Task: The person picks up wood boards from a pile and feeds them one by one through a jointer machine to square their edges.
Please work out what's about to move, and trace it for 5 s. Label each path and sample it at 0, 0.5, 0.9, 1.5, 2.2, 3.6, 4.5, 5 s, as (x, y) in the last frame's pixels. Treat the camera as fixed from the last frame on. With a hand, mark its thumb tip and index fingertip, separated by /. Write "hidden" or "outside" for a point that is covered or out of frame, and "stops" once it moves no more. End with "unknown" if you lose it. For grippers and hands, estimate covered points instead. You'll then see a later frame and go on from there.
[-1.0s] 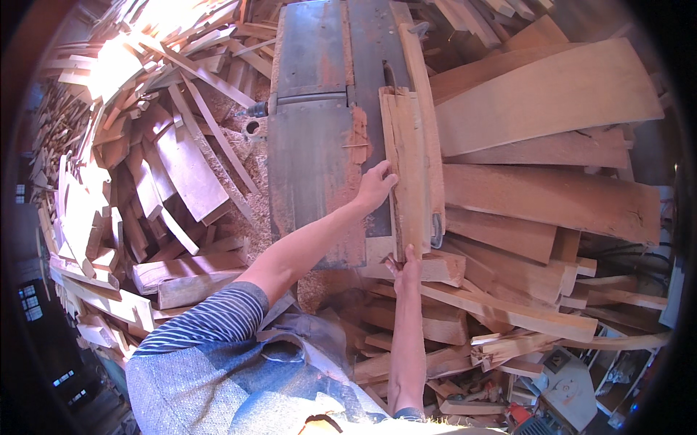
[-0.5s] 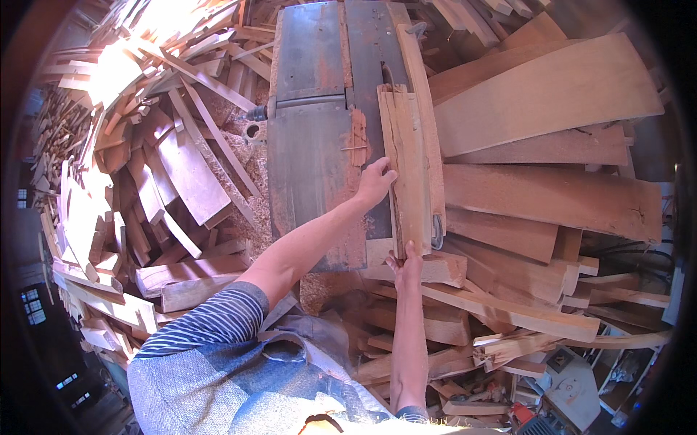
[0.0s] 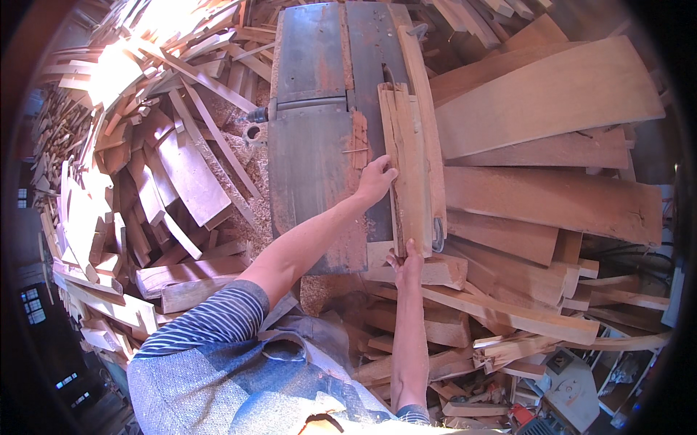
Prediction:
long cracked wooden board: (405, 165) (405, 161) (404, 158) (404, 154) (412, 149) (406, 135) (402, 125) (402, 119)
left hand: (392, 172)/(395, 162) (392, 168)/(395, 160) (392, 163)/(393, 156) (393, 160)/(393, 153) (398, 154)/(396, 150) (404, 214)/(400, 201) (402, 206)/(397, 189) (402, 204)/(400, 189)
right hand: (411, 239)/(401, 241) (410, 235)/(401, 236) (409, 231)/(401, 232) (412, 228)/(402, 232) (415, 232)/(409, 241) (417, 210)/(408, 219) (414, 200)/(405, 210) (417, 194)/(408, 204)

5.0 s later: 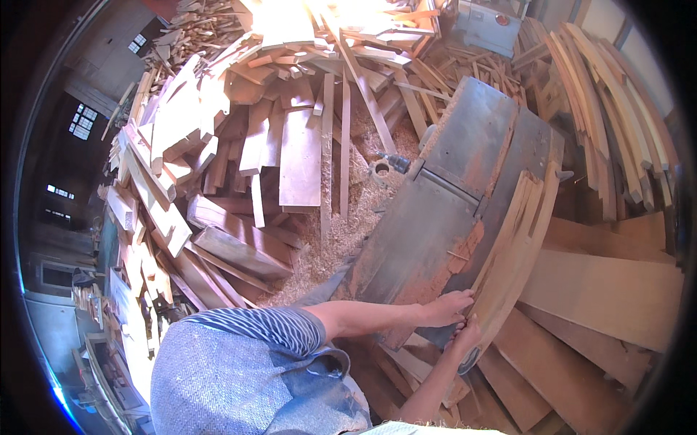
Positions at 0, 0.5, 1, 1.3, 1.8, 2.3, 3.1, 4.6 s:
long cracked wooden board: (507, 248) (511, 245) (510, 242) (512, 240) (512, 239) (512, 233) (516, 227) (519, 221)
left hand: (462, 317)/(469, 305) (465, 312)/(469, 304) (467, 308)/(474, 298) (468, 305)/(474, 296) (468, 303)/(476, 291) (469, 297)/(475, 290) (471, 292)/(478, 283) (477, 286)/(485, 272)
right hand: (476, 315)/(464, 319) (479, 309)/(467, 313) (480, 306)/(469, 310) (480, 304)/(472, 304) (482, 299)/(470, 301) (481, 296)/(470, 299) (487, 290)/(474, 296) (495, 294)/(502, 280)

